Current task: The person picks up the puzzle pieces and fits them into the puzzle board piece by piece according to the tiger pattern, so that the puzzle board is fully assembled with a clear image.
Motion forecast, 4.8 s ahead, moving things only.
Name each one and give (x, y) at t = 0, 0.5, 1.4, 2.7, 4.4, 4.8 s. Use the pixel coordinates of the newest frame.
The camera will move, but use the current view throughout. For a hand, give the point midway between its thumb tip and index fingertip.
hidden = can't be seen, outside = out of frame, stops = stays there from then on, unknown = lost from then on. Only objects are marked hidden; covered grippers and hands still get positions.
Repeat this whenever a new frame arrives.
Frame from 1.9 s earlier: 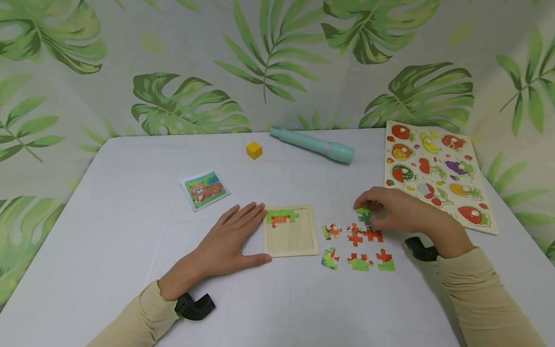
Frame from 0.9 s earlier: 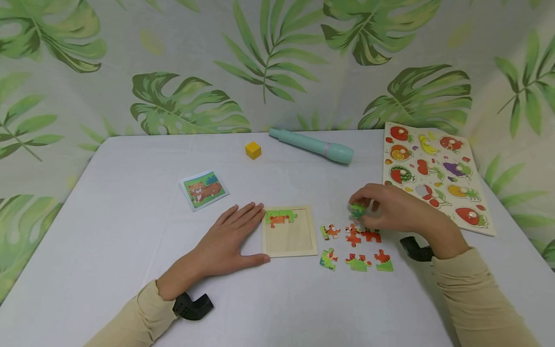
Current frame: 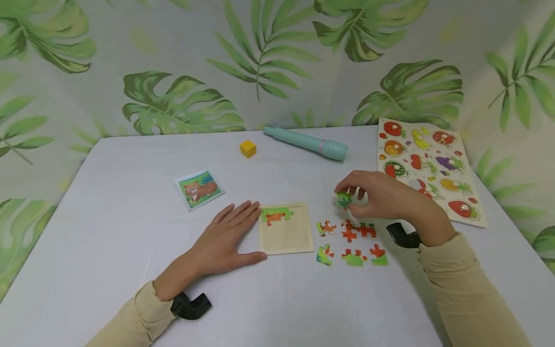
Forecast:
green puzzle piece with blue leaves: (343, 200) (334, 196) (312, 199) (298, 212) stops
right hand: (347, 200) (336, 197) (315, 200) (302, 214) stops

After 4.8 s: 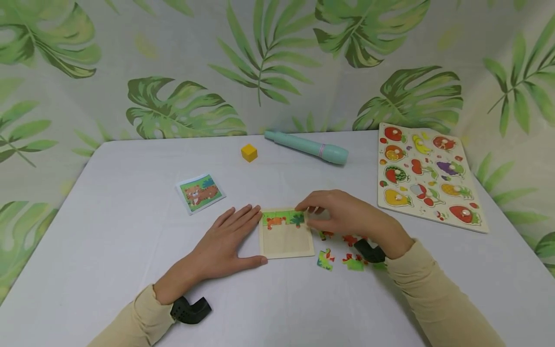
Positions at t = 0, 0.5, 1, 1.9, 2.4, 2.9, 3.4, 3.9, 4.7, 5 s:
green and orange tiger cheek puzzle piece: (326, 234) (326, 234) (326, 234) (326, 234) (326, 234) (325, 231) (325, 231) (324, 229) (319, 223) (312, 219)
right hand: (305, 218) (313, 217) (319, 215) (326, 228) (328, 230) (326, 232) (326, 231) (324, 230) (319, 224) (313, 221)

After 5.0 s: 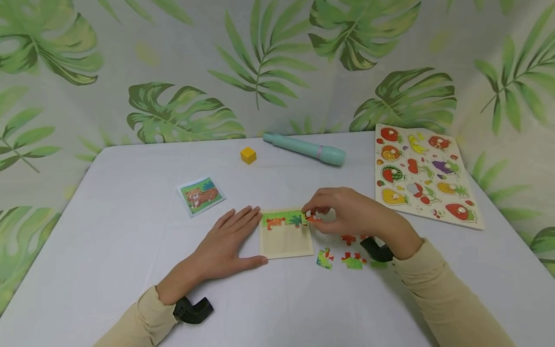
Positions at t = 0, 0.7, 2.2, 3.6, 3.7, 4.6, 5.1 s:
green and orange tiger cheek puzzle piece: (310, 218) (295, 218) (277, 227) (272, 232) stops
right hand: (311, 220) (298, 220) (278, 229) (274, 232) (274, 233) (279, 228) (293, 228)

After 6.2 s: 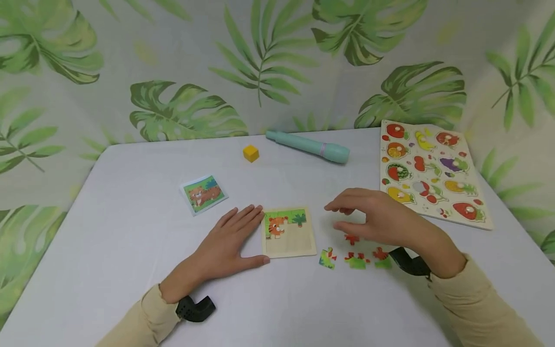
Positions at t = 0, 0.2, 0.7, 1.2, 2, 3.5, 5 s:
right hand: (334, 222) (339, 221) (349, 226) (351, 231) (351, 234) (347, 230) (345, 231)

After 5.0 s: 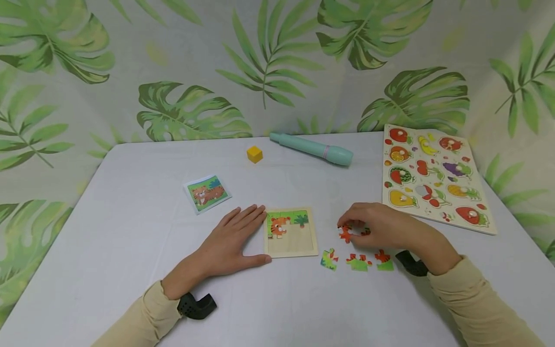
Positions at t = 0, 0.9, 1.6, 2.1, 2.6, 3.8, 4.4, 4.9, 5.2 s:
orange tiger body puzzle piece: (346, 233) (339, 233) (331, 232) (325, 228) (315, 226) (294, 228) (288, 232) stops
right hand: (348, 232) (343, 232) (334, 231) (329, 227) (319, 224) (298, 226) (294, 230) stops

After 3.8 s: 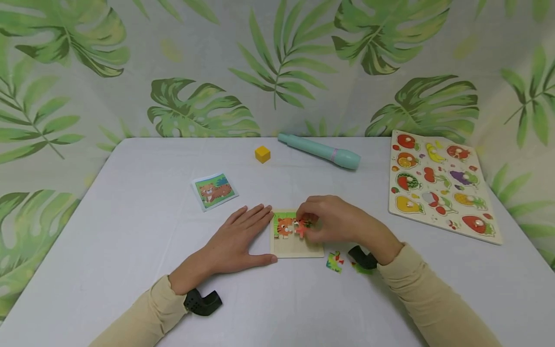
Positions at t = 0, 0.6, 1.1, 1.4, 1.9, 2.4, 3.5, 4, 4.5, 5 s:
right hand: (305, 227) (301, 231) (301, 231) (301, 231) (300, 231) (299, 231) (312, 225) (328, 224) (344, 226) (354, 229)

